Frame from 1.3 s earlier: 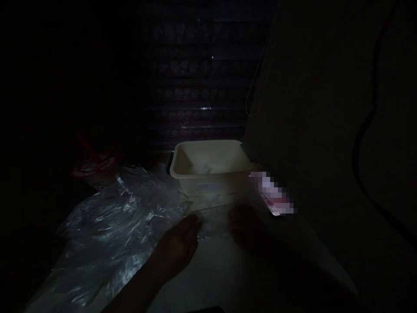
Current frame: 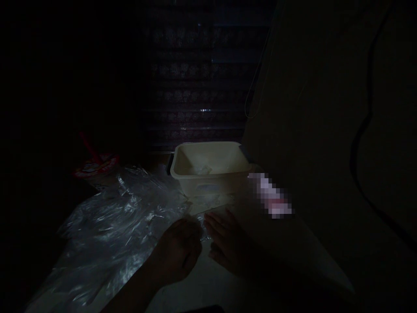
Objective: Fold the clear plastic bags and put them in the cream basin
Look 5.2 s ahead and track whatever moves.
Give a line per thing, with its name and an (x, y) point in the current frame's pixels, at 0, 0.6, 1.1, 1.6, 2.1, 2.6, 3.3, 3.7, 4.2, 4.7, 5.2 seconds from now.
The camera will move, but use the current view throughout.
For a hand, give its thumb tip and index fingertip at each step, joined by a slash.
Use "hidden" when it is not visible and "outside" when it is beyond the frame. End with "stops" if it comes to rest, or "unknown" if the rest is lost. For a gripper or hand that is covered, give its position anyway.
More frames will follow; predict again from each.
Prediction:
clear plastic bag: (205, 226) (202, 224) (203, 221) (202, 222) (210, 224) (213, 225) (212, 221) (212, 216) (209, 212) (210, 221) (216, 220)
left hand: (199, 244)/(203, 246) (197, 232)/(191, 213) (201, 235)/(200, 214) (199, 237)/(200, 216) unknown
right hand: (214, 252)/(203, 226) (213, 257)/(203, 228) (210, 249)/(203, 223) (205, 247)/(203, 218) (222, 235)/(223, 213) (224, 217)/(217, 210) (219, 221)/(222, 222) (218, 216)/(223, 222) (219, 214)/(223, 222) (220, 209)/(214, 204) (220, 212)/(216, 207)

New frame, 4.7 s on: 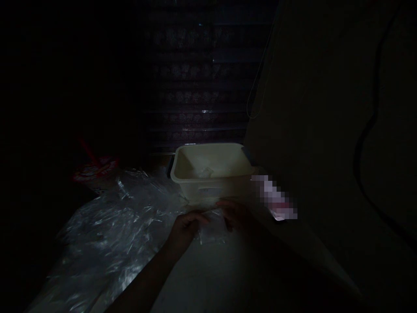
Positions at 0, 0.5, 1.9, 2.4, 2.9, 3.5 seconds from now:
clear plastic bag: (212, 226) (217, 225) (212, 212) stops
left hand: (201, 223)/(206, 225) (209, 224)/(210, 209) (213, 242)/(215, 217) stops
right hand: (222, 213)/(216, 208) (222, 216)/(217, 211) (211, 243)/(213, 216) stops

